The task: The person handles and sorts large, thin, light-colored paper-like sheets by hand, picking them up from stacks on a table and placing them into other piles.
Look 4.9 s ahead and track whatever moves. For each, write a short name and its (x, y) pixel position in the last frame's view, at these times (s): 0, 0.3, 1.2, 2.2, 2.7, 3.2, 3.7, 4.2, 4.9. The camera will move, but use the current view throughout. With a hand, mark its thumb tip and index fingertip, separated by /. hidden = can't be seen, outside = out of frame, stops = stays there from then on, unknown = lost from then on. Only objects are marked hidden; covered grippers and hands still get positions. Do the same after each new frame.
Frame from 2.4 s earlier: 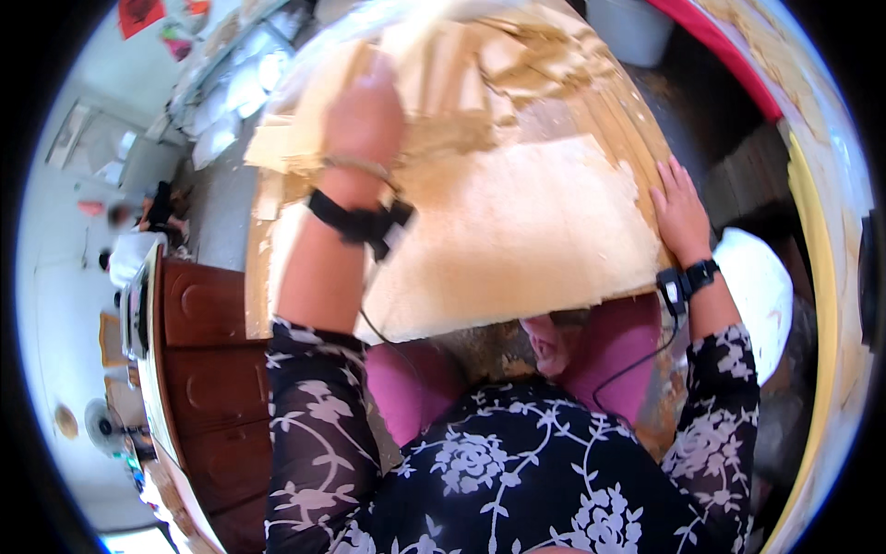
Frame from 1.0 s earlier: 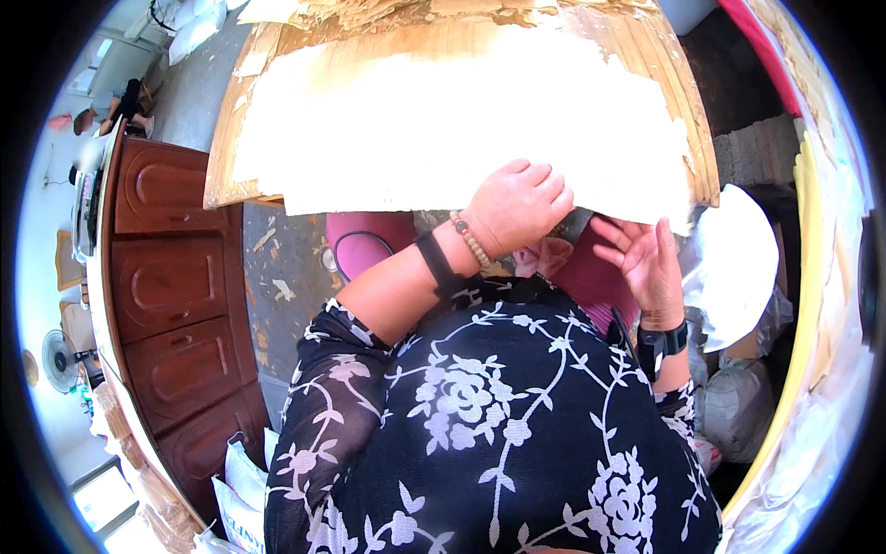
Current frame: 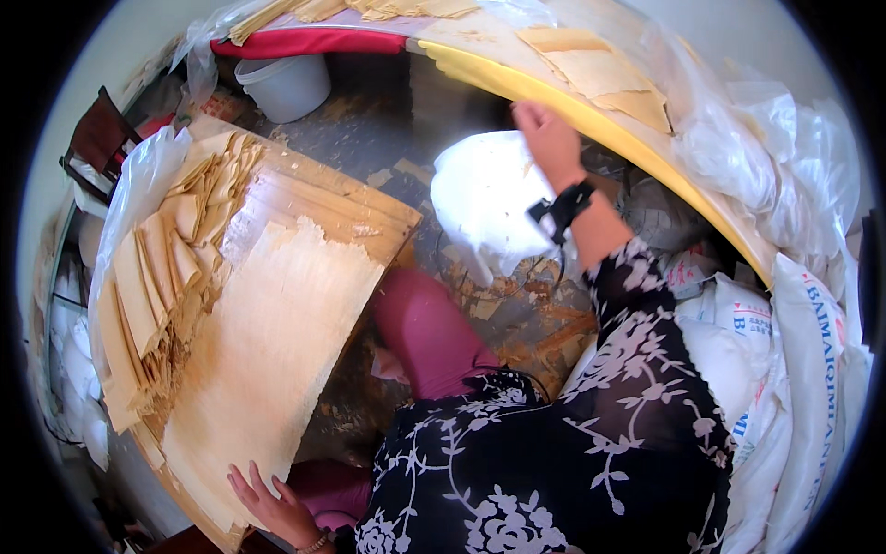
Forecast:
yellowish rectangular thin sheet: (588, 66) (588, 66) (592, 72) (594, 18) (454, 8) (341, 246) (287, 392) (237, 429) (231, 426)
left hand: (270, 485)/(245, 464) (281, 446)/(269, 425) (311, 411)/(311, 393) (332, 386)/(334, 369) (311, 355)/(281, 321) (261, 325)/(258, 301) (272, 445)/(257, 428) (229, 463)/(201, 459) (223, 454)/(193, 448)
right hand: (513, 112)/(515, 106) (562, 99)/(581, 84) (589, 99)/(587, 96) (637, 17)/(636, 15) outside (405, 34)/(399, 38) (335, 211)/(334, 205) (249, 317)/(214, 275) (265, 442)/(236, 414)

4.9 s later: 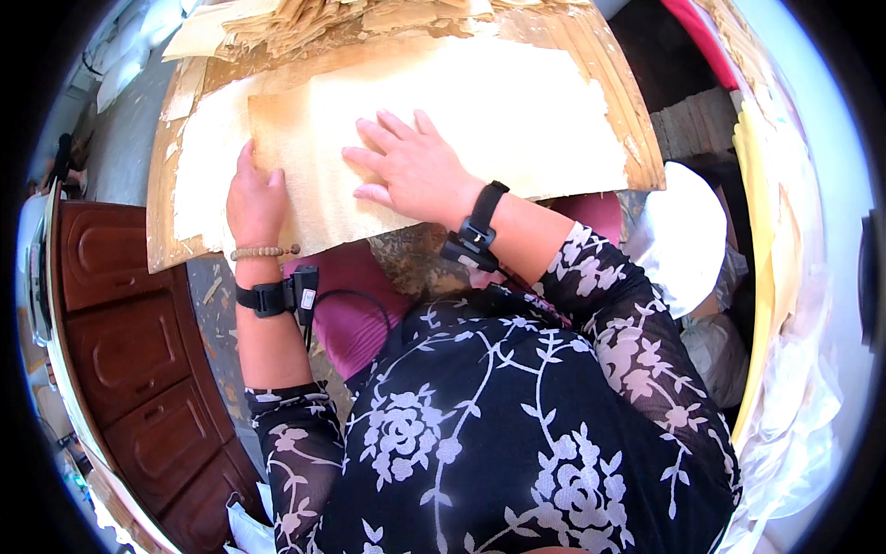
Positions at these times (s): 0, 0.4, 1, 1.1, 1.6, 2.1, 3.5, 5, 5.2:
yellowish rectangular thin sheet: (353, 152) (354, 154) (348, 145) (356, 122) (395, 120) (407, 133) (362, 135) (374, 134) (370, 121)
large pale sheet with ragged edge: (512, 118) (320, 164) (435, 129) (478, 119) (511, 108) (487, 125) (434, 145) (462, 145) (469, 155)
left hand: (275, 168)/(248, 139) (213, 224)/(199, 230) (257, 194)/(248, 167) (365, 174)/(363, 138) (378, 128)/(361, 102) (371, 147)/(321, 112) (327, 188)/(367, 203) (351, 191)/(371, 204) (354, 159)/(356, 187)
right hand: (359, 190)/(351, 148) (372, 184)/(362, 142) (368, 172)/(360, 137) (386, 143)/(381, 113) (421, 95)/(421, 68) (507, 120)/(520, 85) (376, 39)/(365, 24) (563, 211)/(547, 211) (559, 232)/(540, 236)

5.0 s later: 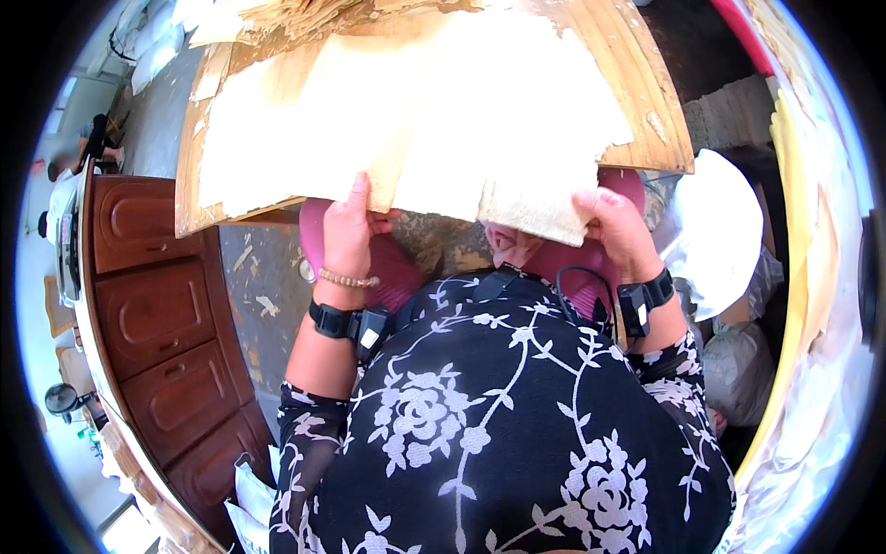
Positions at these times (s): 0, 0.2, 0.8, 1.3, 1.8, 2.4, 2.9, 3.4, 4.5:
yellowish rectangular thin sheet: (381, 118) (373, 107) (363, 92) (358, 89) (355, 90) (338, 90) (375, 81) (368, 102) (394, 110)
large pale sheet with ragged edge: (478, 125) (483, 137) (479, 144) (455, 146) (439, 152) (438, 139) (375, 81) (368, 102) (394, 110)
left hand: (360, 172)/(384, 183) (360, 142)/(368, 167) (423, 193)/(447, 148) (377, 204)/(373, 140) (377, 193)/(387, 146) (384, 168)/(397, 138) (337, 137)/(343, 133) (338, 131)/(335, 122) (317, 144)/(326, 139)
right hand: (578, 193)/(565, 193) (571, 215)/(555, 219) (537, 228)/(523, 232) (514, 38)/(501, 25) (474, 54)/(470, 36) (453, 27)/(437, 42) (470, 42)/(469, 13) (406, 125)/(386, 87) (487, 76)/(483, 70)

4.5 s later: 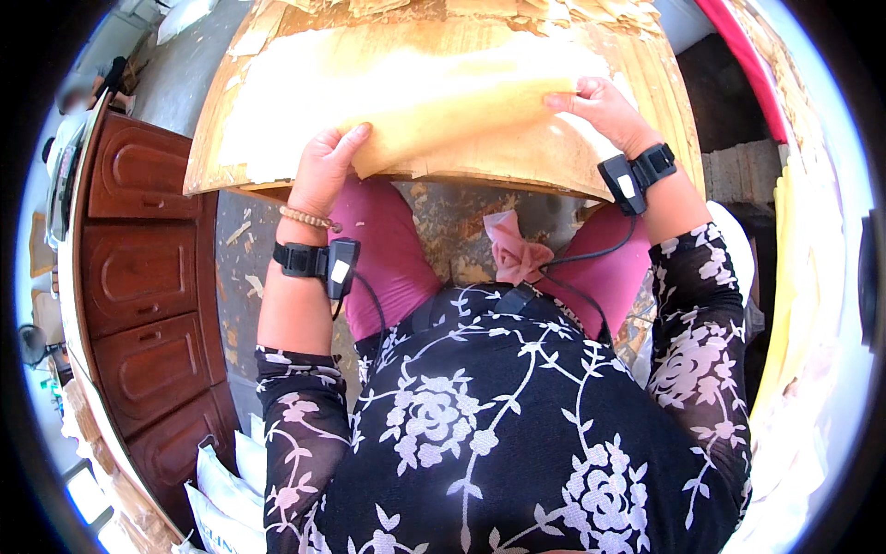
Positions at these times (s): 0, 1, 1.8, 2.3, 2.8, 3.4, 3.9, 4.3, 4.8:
yellowish rectangular thin sheet: (457, 114) (474, 91) (426, 26) outside outside outside stops
large pale sheet with ragged edge: (457, 114) (474, 91) (426, 26) outside outside outside stops
large pale thin sheet: hidden hidden (465, 105) (465, 105) (465, 105) (462, 100) (488, 100) (487, 110) (500, 108)
left hand: (364, 128)/(372, 126) (472, 137)/(448, 81) (378, 69)/(381, 53) outside outside (532, 186)/(531, 156) (512, 107)/(511, 106) (540, 170)/(539, 162) (566, 177)/(558, 153)
right hand: (543, 102)/(536, 96) (512, 59)/(530, 55) (631, 90)/(621, 67) (660, 143)/(667, 126) (660, 151)/(666, 133) (664, 136)/(666, 125) (605, 202)/(587, 184) (639, 155)/(609, 137) (619, 176)/(601, 156)

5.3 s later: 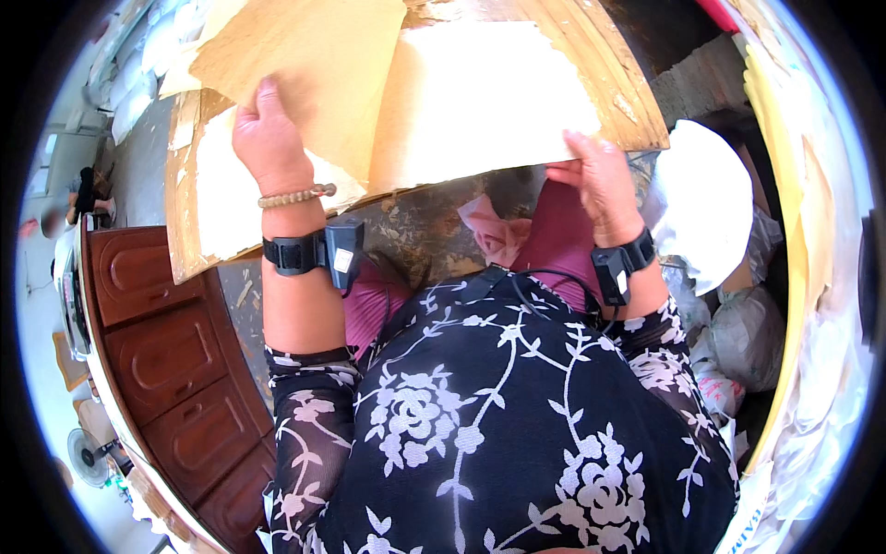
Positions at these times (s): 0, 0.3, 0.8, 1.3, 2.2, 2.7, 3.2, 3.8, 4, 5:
large pale thin sheet: (346, 104) (386, 122) (348, 126) (323, 124) (497, 124) (497, 124) (497, 124) (497, 124) (497, 124) (441, 119)
small yellowish thin sheet: hidden hidden hidden hidden (826, 213) (780, 112) (523, 190) (516, 139) (503, 138) (468, 120)
left hand: (271, 77)/(283, 74) (356, 48)/(354, 45) (443, 193)/(436, 169) (265, 177)/(254, 166) (241, 255)/(264, 251) (274, 256)/(310, 265) (368, 177)/(424, 169) (414, 141)/(391, 128) (428, 138)/(401, 123) (275, 201)/(286, 218)
right hand: (568, 123)/(563, 117) (455, 125)/(441, 90) (452, 79)/(442, 91) (479, 85)/(476, 77) (769, 175)/(790, 163) (771, 173)/(766, 144) (616, 195)/(592, 200) (621, 174)/(590, 156) (618, 174)/(572, 151) (512, 133)/(500, 94)

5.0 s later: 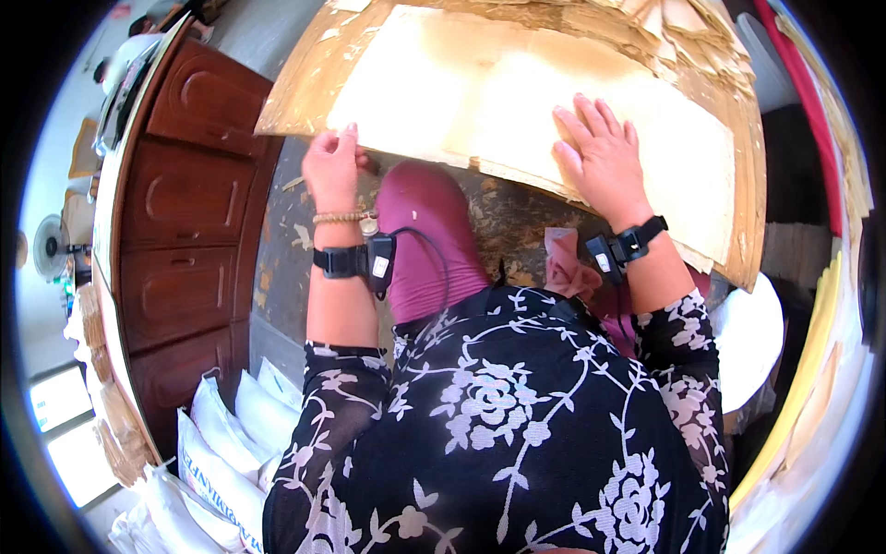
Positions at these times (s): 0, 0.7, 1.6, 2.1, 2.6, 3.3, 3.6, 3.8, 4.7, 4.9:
large pale thin sheet: (512, 111) (553, 119) (623, 141) (625, 154) (635, 154) (646, 156) (617, 153) (629, 158) (542, 98) (541, 99)
small yellowish thin sheet: (533, 118) (568, 124) hidden hidden hidden hidden hidden hidden hidden hidden
left hand: (354, 122)/(355, 140) (399, 90)/(403, 88) (577, 116)/(561, 70) (575, 142)/(571, 99) (558, 119)/(540, 76) (542, 98)/(532, 97) (486, 67)/(479, 55) (513, 87)/(511, 41) (501, 104)/(506, 107) (489, 105)/(463, 93)
right hand: (561, 142)/(563, 110) (568, 144)/(571, 115) (643, 114)/(631, 114) (653, 155)/(671, 139) (601, 226)/(620, 164) (614, 217)/(631, 178) (658, 269)/(643, 268) (666, 254)/(646, 255) (569, 135)/(568, 101) (565, 137)/(567, 104)

